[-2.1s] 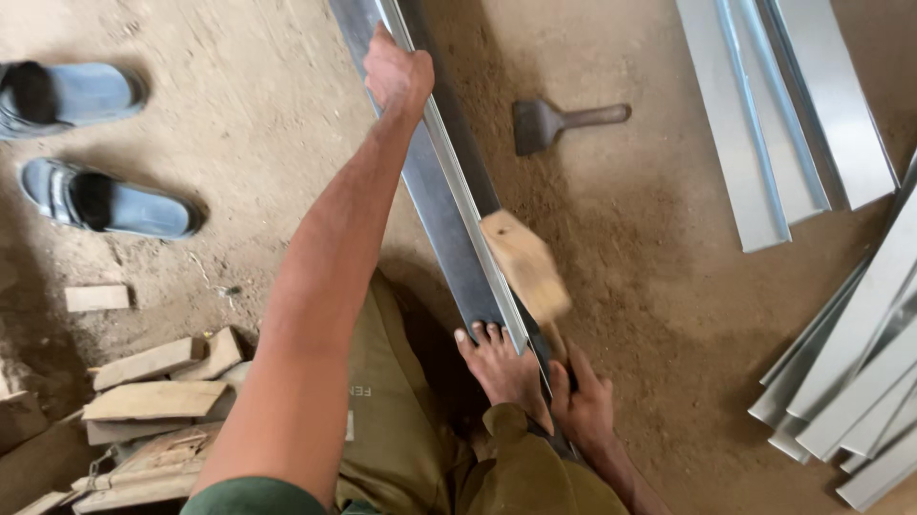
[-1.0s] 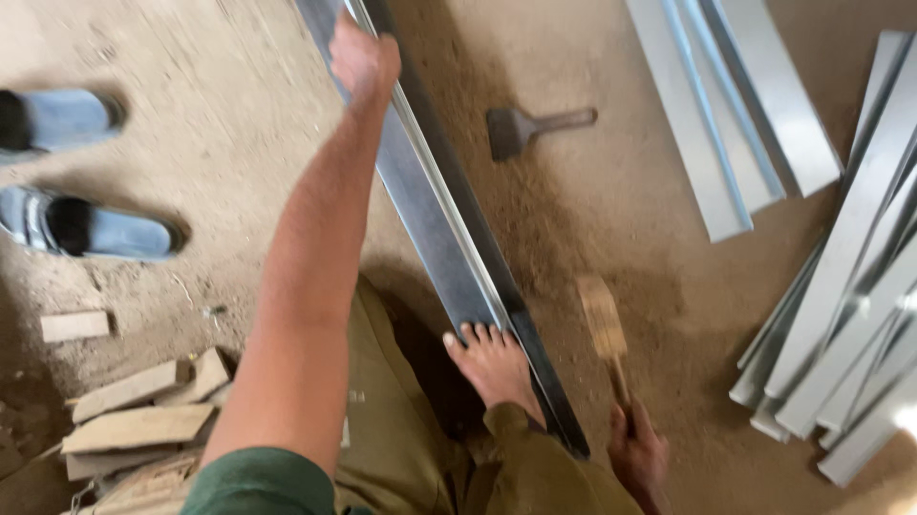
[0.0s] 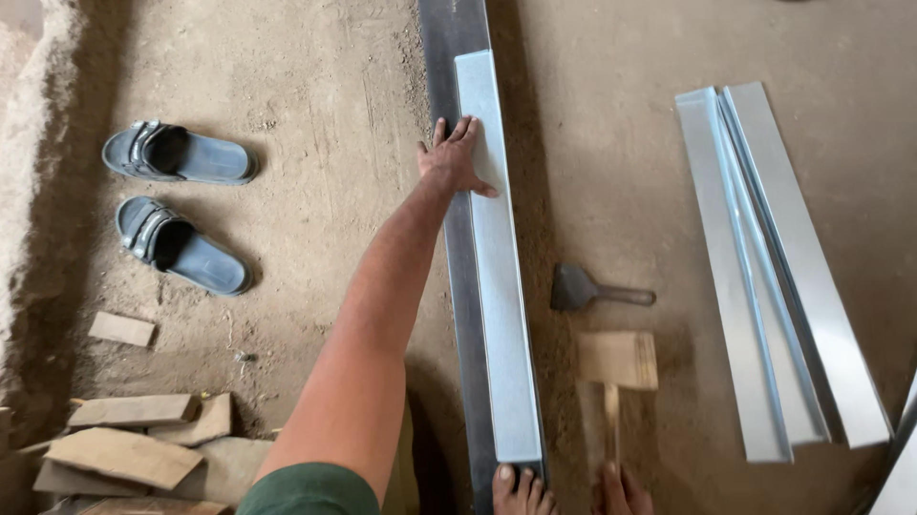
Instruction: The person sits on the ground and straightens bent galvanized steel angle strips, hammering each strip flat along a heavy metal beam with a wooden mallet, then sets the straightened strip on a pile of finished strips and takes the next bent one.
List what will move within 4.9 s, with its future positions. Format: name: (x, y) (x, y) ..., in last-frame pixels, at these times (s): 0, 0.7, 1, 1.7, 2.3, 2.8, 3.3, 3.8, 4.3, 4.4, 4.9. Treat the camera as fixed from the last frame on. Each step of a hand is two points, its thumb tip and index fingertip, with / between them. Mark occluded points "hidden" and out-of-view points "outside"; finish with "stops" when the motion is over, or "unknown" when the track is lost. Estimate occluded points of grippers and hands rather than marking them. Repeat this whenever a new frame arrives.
wooden mallet: (615, 372) (580, 97) (545, 83) outside (547, 10) (606, 162) (660, 357) (611, 459) (586, 484) stops
wide-blade metal chisel: (592, 292) (592, 292) (592, 292) (592, 292) (592, 292) (592, 292) (592, 292) (592, 292) (591, 289) (589, 288) (611, 362)
galvanized steel strip: (497, 257) (495, 244) (492, 235) (492, 219) (498, 221) (502, 226) (501, 234) (500, 234) (492, 218) (490, 217) (479, 260)
left hand: (493, 202)/(474, 116) (479, 185)/(467, 84) (474, 183)/(463, 80) (473, 170)/(466, 68) (477, 167)/(474, 69) (482, 155)/(467, 69) (479, 187)/(479, 142) (499, 260)/(489, 212) (498, 257)/(487, 228) (499, 259)/(488, 229) (494, 297)/(471, 257)
right hand: (552, 434)/(560, 440) (581, 240)/(567, 265) (575, 220)/(563, 246) (551, 127)/(544, 153) (559, 175)/(557, 201) (586, 293)/(582, 325) (597, 430)/(597, 456) outside (609, 303)/(622, 273) (616, 302)/(623, 276) (607, 366)/(617, 349)

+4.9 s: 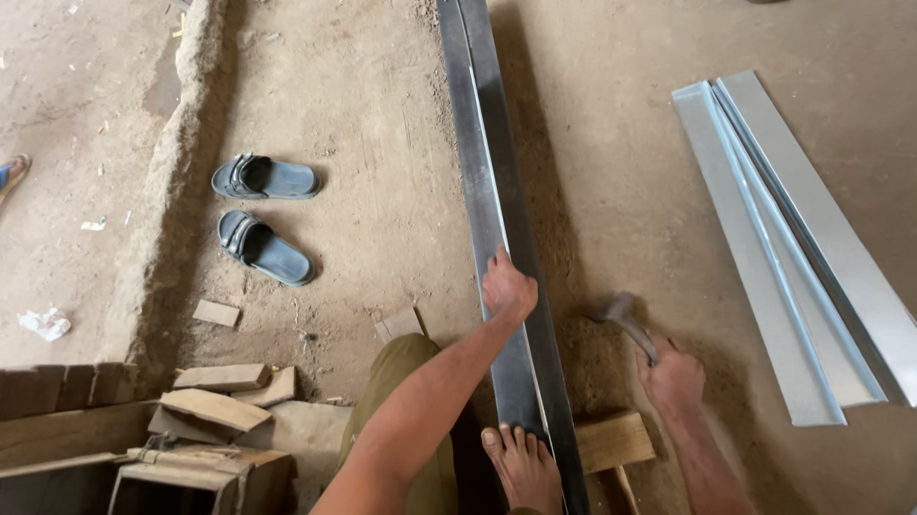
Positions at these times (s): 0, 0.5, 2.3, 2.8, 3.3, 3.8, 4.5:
wide-blade metal chisel: (630, 325) (627, 306) (606, 460) (615, 443) (586, 422) (582, 430) (604, 433)
galvanized steel strip: (506, 250) (499, 252) (520, 311) (524, 333) (531, 346) (526, 330) (528, 347)
left hand: (521, 283)/(498, 249) (498, 210)/(489, 189) (514, 243)/(507, 239) (512, 269)/(497, 232) (523, 313)/(509, 265) (524, 281)/(504, 240) (513, 285)/(500, 243)
right hand: (638, 347)/(647, 331) (614, 286)/(614, 299) (621, 475)/(623, 500) (614, 453)/(616, 485) (600, 437)/(598, 450) (575, 433)/(577, 452) (592, 430)/(585, 452)

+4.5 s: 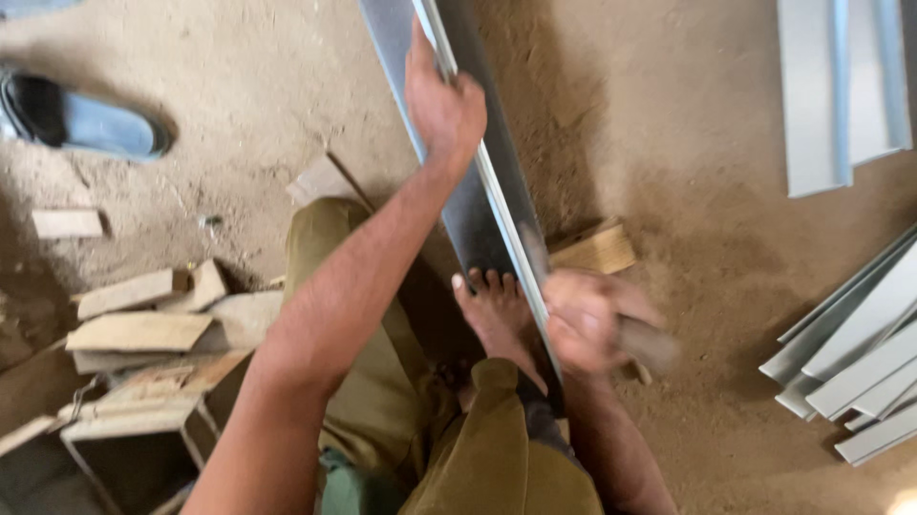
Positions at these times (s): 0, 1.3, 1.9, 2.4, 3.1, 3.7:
wide-blade metal chisel: (587, 305) (538, 224) (536, 162) (525, 74) (572, 49) (590, 46)
galvanized steel strip: (484, 169) (515, 271) (521, 271) (519, 262) (522, 254) (550, 200)
left hand: (451, 86)/(418, 18) (477, 173)/(453, 120) (477, 171)/(454, 123) (476, 169)/(451, 119) (476, 154)/(445, 103) (522, 115)/(515, 79)
right hand: (570, 279)/(563, 301) (544, 202)/(550, 227) (548, 122)/(553, 138) (520, 37)/(530, 64) (595, 21)/(616, 16) (569, 281)/(580, 252)

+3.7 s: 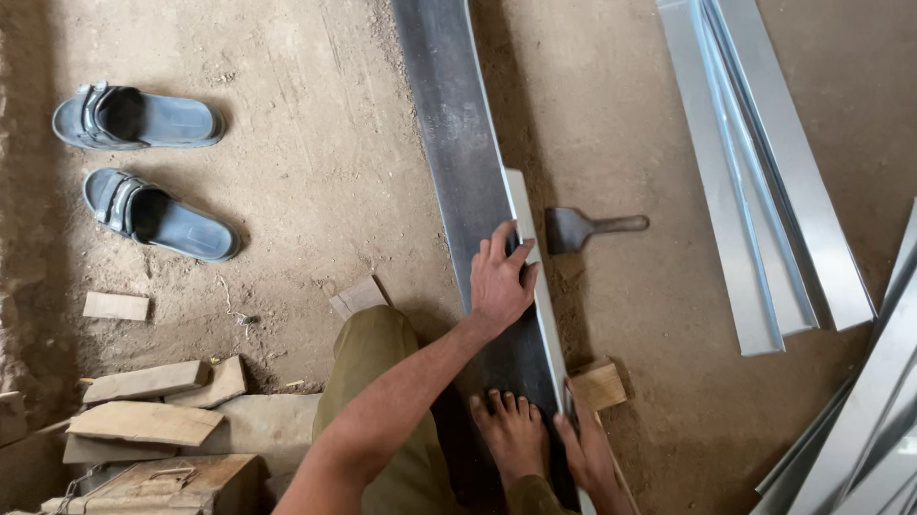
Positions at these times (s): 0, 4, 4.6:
wooden mallet: (599, 392) (634, 332) (538, 202)
galvanized steel strip: (550, 336) hidden (532, 269)
right hand: (562, 414)/(571, 387) (608, 391)/(603, 415) (586, 316)/(587, 337)

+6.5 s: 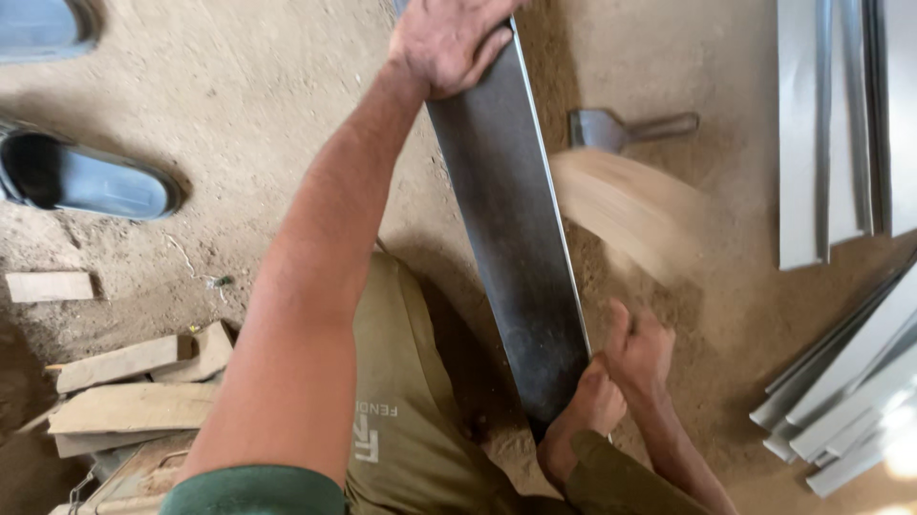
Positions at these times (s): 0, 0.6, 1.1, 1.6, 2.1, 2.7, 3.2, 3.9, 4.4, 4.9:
wooden mallet: (628, 226) (602, 103) (852, 82) (782, 49) outside outside (645, 97) (645, 97) (645, 97) (629, 135)
galvanized steel strip: hidden (546, 169) (548, 166) (557, 211) (557, 212) (559, 215) (569, 234) (494, 57) (486, 79) (487, 83)
right hand: (633, 309)/(627, 325) (632, 234)/(625, 266) (713, 253)/(683, 273) (648, 163)/(625, 194) (651, 117)/(630, 158) (585, 108)/(596, 137) (601, 345)/(611, 341) (538, 245)/(557, 210) (544, 257)/(568, 217) (653, 209)/(681, 196)

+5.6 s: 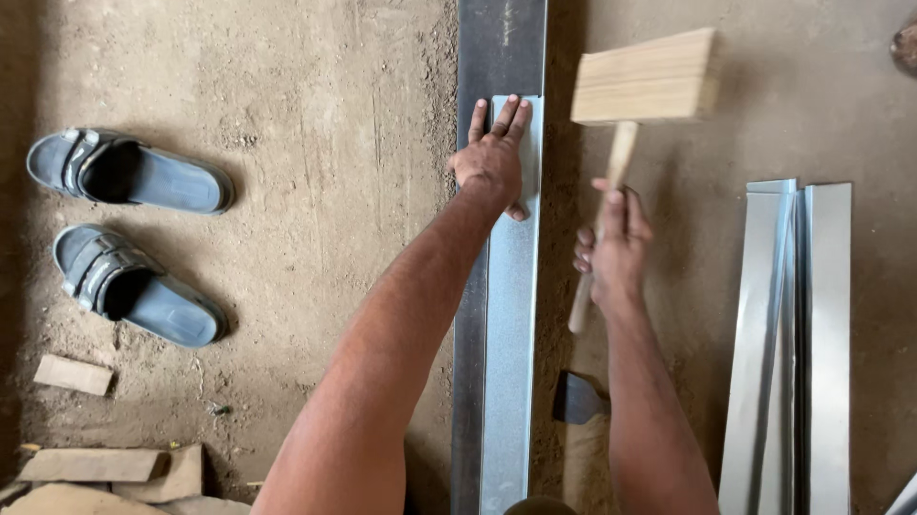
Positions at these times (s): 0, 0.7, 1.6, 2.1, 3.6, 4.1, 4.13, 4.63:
wooden mallet: (639, 94) (607, 99) (638, 265) (657, 361) outside outside outside outside
galvanized steel strip: (512, 308) (511, 304) (512, 302) (513, 306) (513, 358) (509, 370) (511, 369) (510, 340)
left hand: (520, 220)/(522, 100) (514, 218)/(522, 95) (523, 202)/(511, 102) (529, 185)/(502, 162) (543, 378)/(529, 324) (540, 410)/(526, 359) (539, 413)/(527, 364) (529, 482)/(520, 439)
right hand: (611, 201)/(592, 188) (594, 205)/(581, 191) (601, 338)/(587, 318) (601, 408)/(590, 383) outside outside outside outside

